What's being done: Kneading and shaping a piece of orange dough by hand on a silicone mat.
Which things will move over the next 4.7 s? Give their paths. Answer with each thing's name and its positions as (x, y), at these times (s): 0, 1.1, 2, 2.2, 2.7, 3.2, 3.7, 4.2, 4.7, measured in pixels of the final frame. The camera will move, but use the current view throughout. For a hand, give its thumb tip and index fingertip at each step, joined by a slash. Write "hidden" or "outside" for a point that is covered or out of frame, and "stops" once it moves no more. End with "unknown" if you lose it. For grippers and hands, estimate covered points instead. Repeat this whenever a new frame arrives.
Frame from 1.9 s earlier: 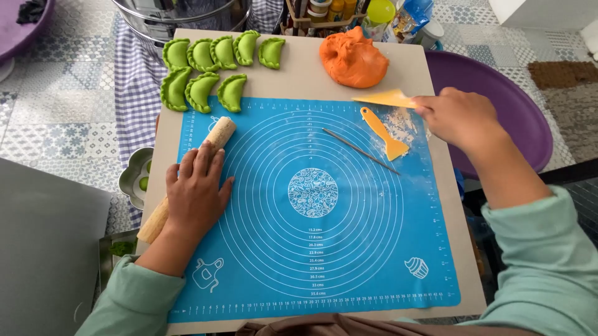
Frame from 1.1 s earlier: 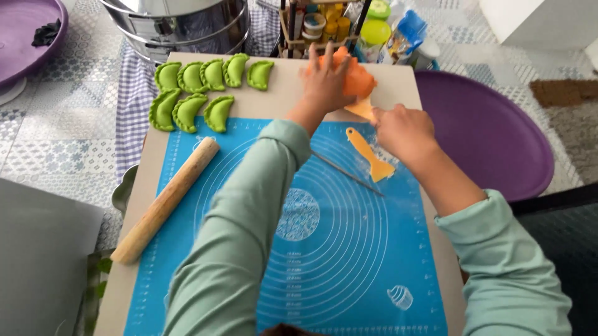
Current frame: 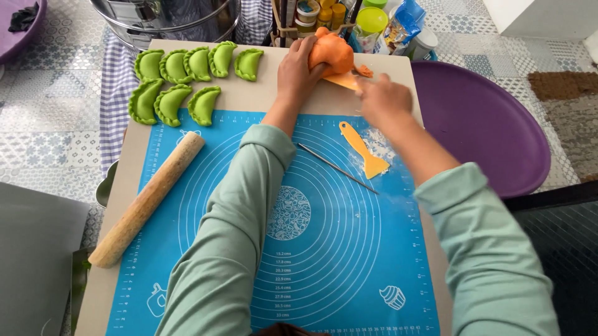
orange dough: (331, 53) (311, 40) (295, 188) (311, 199) (311, 200) (284, 194) (315, 157) (309, 191) (289, 200)
large triangular yellow scraper: (349, 81) (362, 70) (370, 108) stops
left hand: (322, 65)/(315, 38) (299, 48)/(297, 34) (293, 204)/(281, 165) (316, 230)/(302, 179) (320, 192)/(309, 187) (284, 160)/(291, 144) (264, 178)/(265, 165) (278, 199)/(321, 185) (290, 205)/(273, 189)
right hand: (363, 93)/(356, 80) (384, 95)/(381, 80) (291, 215)/(289, 176) (318, 172)/(318, 175) (342, 178)/(317, 172) (268, 231)/(257, 183) (313, 154)/(324, 136) (327, 206)/(332, 165) (321, 222)/(304, 193)

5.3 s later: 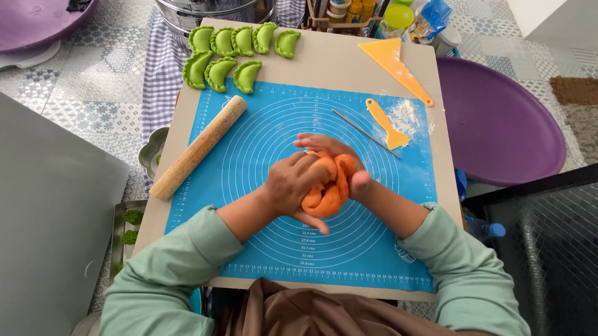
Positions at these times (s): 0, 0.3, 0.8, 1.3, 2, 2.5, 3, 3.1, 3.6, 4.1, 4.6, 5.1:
orange dough: (328, 184) (318, 194) (345, 165) (322, 172) (328, 166) (323, 164) (313, 159) (312, 158) (338, 132) (326, 174) (324, 156) (320, 167)
left hand: (331, 232)/(328, 182) (317, 213)/(310, 142) (326, 173)/(299, 132) (324, 170)/(325, 136) (344, 195)/(320, 138) (322, 162)/(326, 145) (317, 171)/(316, 127) (318, 170)/(299, 115) (323, 163)/(306, 122) (348, 198)/(345, 156) (336, 173)/(328, 163) (322, 157)/(310, 169)
right hand: (378, 186)/(304, 141) (322, 237)/(296, 157) (350, 148)/(342, 150) (349, 195)/(340, 182) (326, 150)/(320, 138) (339, 159)/(335, 133) (292, 184)/(300, 129) (295, 176)/(298, 132) (352, 107)/(349, 110) (342, 198)/(325, 148) (343, 181)/(321, 123) (335, 149)/(310, 134)

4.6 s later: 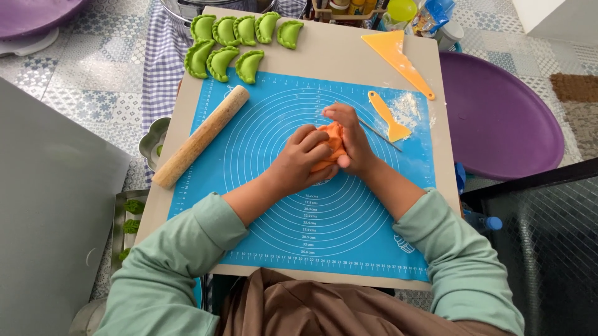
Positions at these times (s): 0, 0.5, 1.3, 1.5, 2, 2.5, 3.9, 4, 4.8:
orange dough: (328, 147) (323, 158) (322, 162) (321, 161) (307, 151) (304, 167) (315, 147) (317, 149) (318, 152)
left hand: (340, 164)/(332, 154) (326, 148)/(313, 160) (339, 173)/(340, 135) (330, 154)/(337, 141) (290, 118)/(298, 134) (311, 153)/(307, 155) (324, 154)/(311, 152) (326, 165)/(312, 165) (339, 194)/(316, 145)
right hand: (347, 172)/(326, 114) (339, 140)/(314, 126) (335, 148)/(325, 144) (348, 156)/(331, 123) (337, 176)/(321, 122) (309, 179)/(288, 116) (346, 157)/(318, 136) (343, 164)/(321, 113) (331, 124)/(313, 120)

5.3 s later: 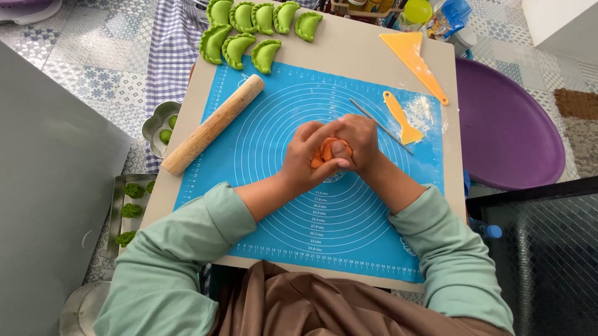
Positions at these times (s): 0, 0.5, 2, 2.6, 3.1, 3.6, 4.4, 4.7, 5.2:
orange dough: (331, 153) (328, 159) (325, 162) (330, 161) (338, 148) (330, 139) (325, 143) (326, 147) (328, 168)
left hand: (349, 163)/(340, 121) (323, 124)/(338, 110) (333, 135)/(333, 147) (339, 140)/(331, 89) (364, 174)/(355, 120) (345, 137)/(336, 127) (316, 132)/(332, 101) (316, 136)/(339, 116) (354, 194)/(347, 121)
right hand: (334, 142)/(335, 141) (317, 162)/(329, 148) (345, 145)/(308, 97) (319, 159)/(325, 145) (335, 120)/(331, 129) (373, 125)/(335, 102) (337, 110)/(318, 109) (337, 112)/(331, 133) (336, 180)/(328, 162)

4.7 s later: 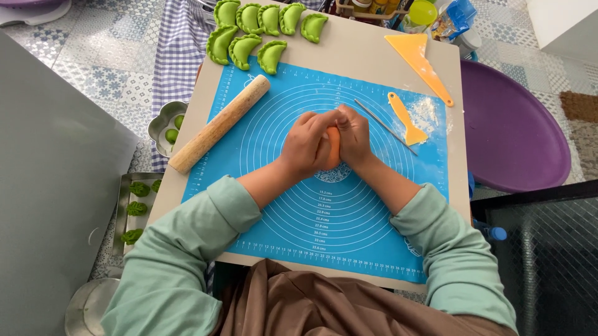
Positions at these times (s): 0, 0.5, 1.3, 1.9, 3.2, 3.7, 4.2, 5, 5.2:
orange dough: (331, 147) (334, 167) (337, 158) (344, 140) (347, 139) (337, 148) (336, 144) (331, 152) (334, 152)
left hand: (322, 135)/(344, 115) (359, 193)/(353, 120) (345, 160)/(344, 157) (351, 144)/(327, 98) (370, 188)/(353, 154) (354, 164)/(346, 144) (351, 164)/(340, 146) (340, 147)/(334, 143) (350, 158)/(339, 149)
right hand: (343, 112)/(336, 133) (341, 178)/(333, 161) (352, 123)/(324, 137) (373, 113)/(359, 127) (374, 105)/(360, 114) (354, 129)/(344, 117) (357, 131)/(347, 113) (350, 151)/(361, 120) (354, 158)/(361, 119)

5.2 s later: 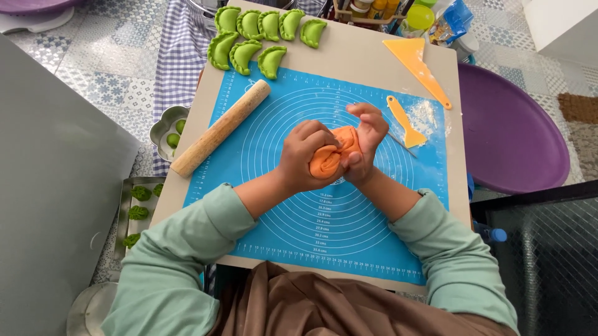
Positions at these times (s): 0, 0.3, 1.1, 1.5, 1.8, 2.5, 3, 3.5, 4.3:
orange dough: (334, 153) (334, 166) (330, 155) (333, 160) (327, 165) (333, 163) (336, 150) (331, 141) (340, 150)
left hand: (350, 159)/(338, 150) (353, 193)/(340, 158) (341, 151)/(332, 155) (340, 153)/(334, 159) (337, 151)/(332, 153) (328, 153)/(321, 99) (361, 167)/(348, 121) (347, 143)/(340, 131) (368, 140)/(341, 149)
right hand: (353, 159)/(360, 121) (356, 204)/(335, 132) (354, 197)/(383, 108) (376, 137)/(314, 111) (342, 187)/(314, 109) (325, 156)/(322, 141) (336, 118)/(334, 133) (347, 120)/(323, 115) (346, 107)/(335, 86)

